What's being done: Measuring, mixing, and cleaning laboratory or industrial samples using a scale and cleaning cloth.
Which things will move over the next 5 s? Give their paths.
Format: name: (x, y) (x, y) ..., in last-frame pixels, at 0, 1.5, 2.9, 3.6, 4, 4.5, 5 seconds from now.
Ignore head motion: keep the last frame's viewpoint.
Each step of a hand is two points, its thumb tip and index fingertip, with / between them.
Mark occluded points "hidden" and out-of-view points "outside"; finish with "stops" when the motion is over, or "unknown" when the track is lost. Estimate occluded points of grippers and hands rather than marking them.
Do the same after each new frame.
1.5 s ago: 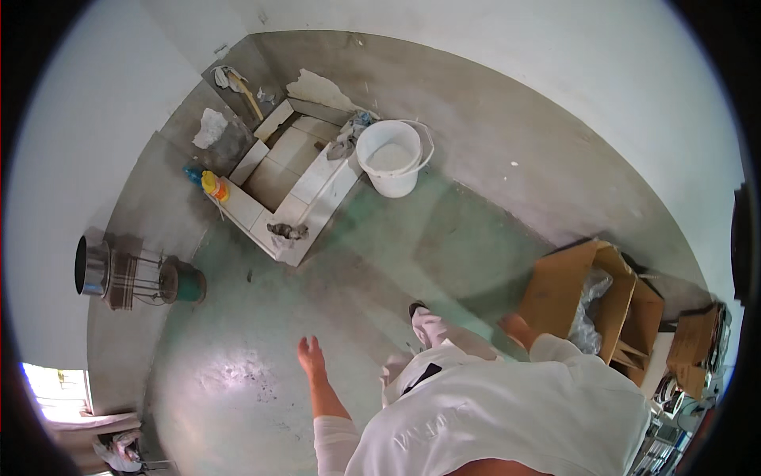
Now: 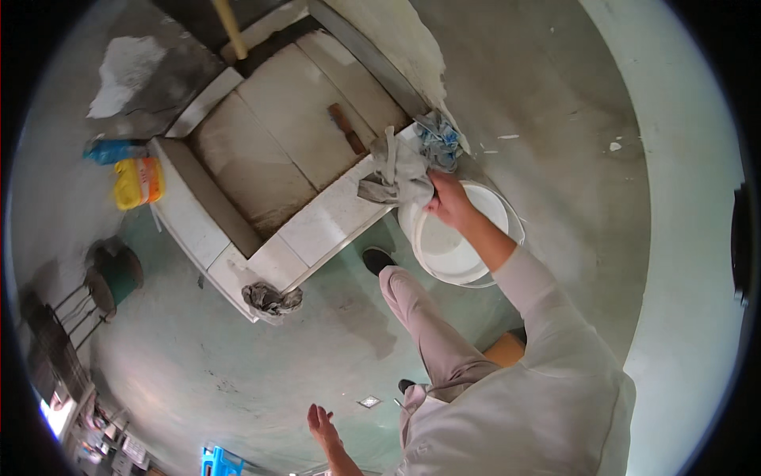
light gray cleaning cloth: (397, 174) outside outside outside outside outside outside
left hand: (319, 409)/(314, 405) outside outside outside outside stops
right hand: (426, 171)/(421, 174) outside outside outside outside outside outside

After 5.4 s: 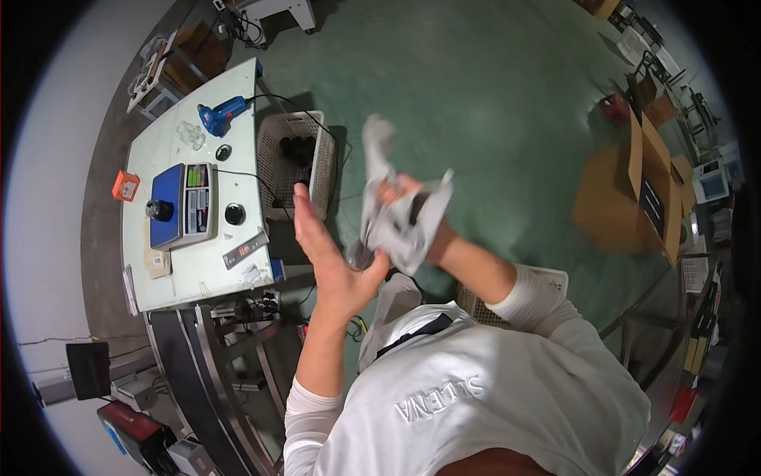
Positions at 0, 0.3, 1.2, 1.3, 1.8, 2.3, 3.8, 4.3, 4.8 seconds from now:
light gray cleaning cloth: (402, 214) (375, 166) (320, 64) (315, 68) (295, 91) (274, 99) (310, 4) (361, 22) (315, 24)
glass jar of dark paste: (158, 209) (158, 209) (158, 209) (158, 209) (158, 209) (164, 216) hidden (284, 20) (276, 35)
left hand: (390, 243)/(300, 194) (336, 176)/(271, 131) (288, 63)/(296, 68) (305, 61)/(305, 68) (200, 192)/(191, 201) (177, 203)/(159, 229) (317, 48)/(311, 25) (297, 38)/(290, 15) (294, 49)/(277, 30)
right hand: (396, 180)/(383, 189) (350, 153)/(347, 150) (304, 58)/(296, 65) (292, 69)/(292, 76) (283, 91)/(277, 93) (265, 93)/(263, 98) outside outside outside/(327, 2)

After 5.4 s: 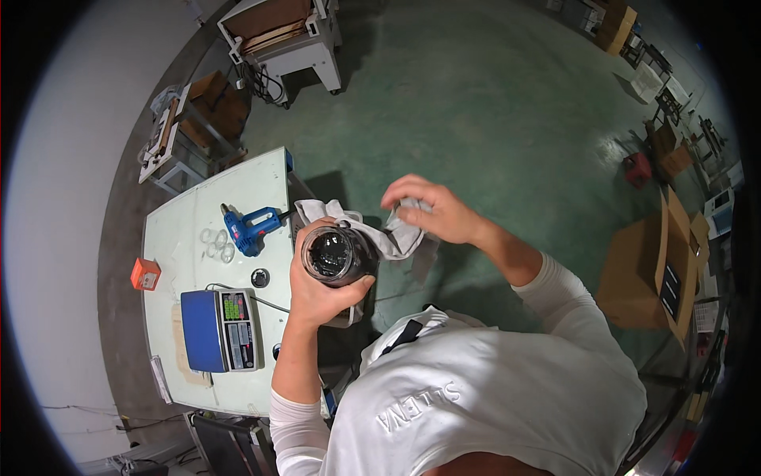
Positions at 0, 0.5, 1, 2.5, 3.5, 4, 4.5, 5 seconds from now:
light gray cleaning cloth: (386, 236) (387, 236) (378, 236) (394, 208) (350, 244) (370, 238) (373, 209) (356, 229)
glass jar of dark paste: (338, 255) (337, 254) (343, 248) (360, 257) (335, 278) (326, 269) (331, 270) (336, 269)
left hand: (369, 280)/(332, 224) (361, 273)/(327, 232) (370, 263)/(330, 231) (382, 282)/(350, 240) (355, 309)/(346, 248) (350, 297)/(331, 245) (353, 285)/(322, 248) (355, 284)/(323, 246)
right hand: (398, 212)/(387, 194) (397, 200)/(381, 200) (380, 241)/(365, 220) (405, 197)/(392, 183) (371, 255)/(337, 247) (384, 224)/(359, 208) (410, 225)/(374, 214) (393, 250)/(360, 248)

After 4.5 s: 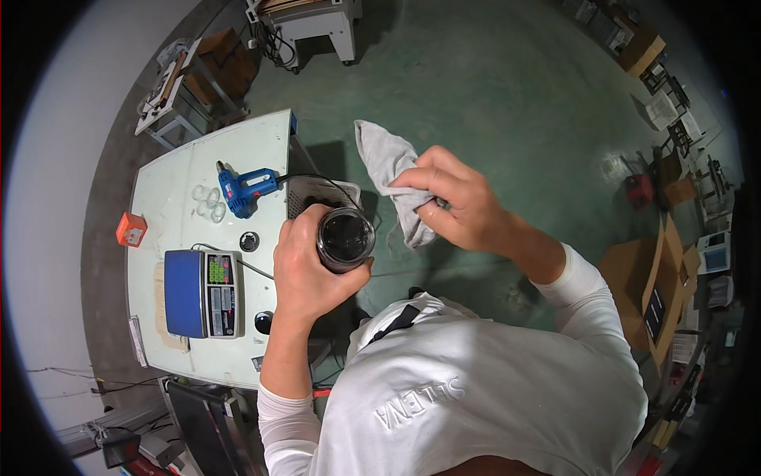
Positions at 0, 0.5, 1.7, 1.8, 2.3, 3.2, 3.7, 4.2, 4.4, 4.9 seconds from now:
light gray cleaning cloth: (395, 178) (373, 197) (341, 201) (352, 205) (390, 202) (391, 216) (355, 231) (369, 234) (370, 239) (362, 243)
glass jar of dark paste: (345, 238) (350, 237) (349, 245) (351, 243) (336, 228) (266, 261) (241, 344) (227, 370) (227, 365) (229, 362)
left hand: (358, 258)/(332, 213) (360, 257)/(332, 212) (364, 278)/(344, 225) (363, 276)/(343, 224) (356, 246)/(328, 204) (307, 279)/(274, 234) (262, 337)/(239, 334) (242, 357)/(230, 371) (241, 352)/(230, 367) (257, 366)/(248, 382)
right hand: (431, 201)/(397, 183) (408, 225)/(375, 218) (396, 219)/(367, 224) (398, 219)/(369, 224) (408, 166)/(388, 160) (416, 186)/(399, 176) (375, 202)/(359, 194) (385, 206)/(378, 195) (388, 211)/(380, 200) (379, 214)/(372, 204)

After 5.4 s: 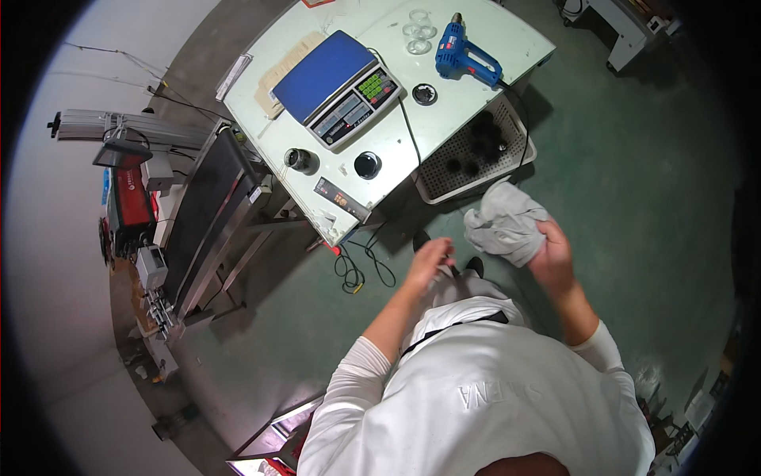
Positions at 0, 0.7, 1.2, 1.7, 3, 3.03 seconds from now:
light gray cleaning cloth: (507, 223) (426, 254) (372, 275) (364, 275) (393, 311) (393, 312)
empty clear glass jar: (416, 40) (416, 40) (416, 40) (416, 40) (327, 70) (326, 72)
left hand: (438, 238)/(449, 244) (404, 260)/(409, 258) (355, 282)/(358, 283) (351, 297)/(352, 298) (385, 343)/(387, 345) (387, 344)/(388, 346)
right hand: (538, 220)/(521, 201) (511, 253)/(503, 247) (504, 201)/(501, 199) (441, 74)/(444, 58) (329, 75)/(324, 54) (327, 77)/(322, 56)

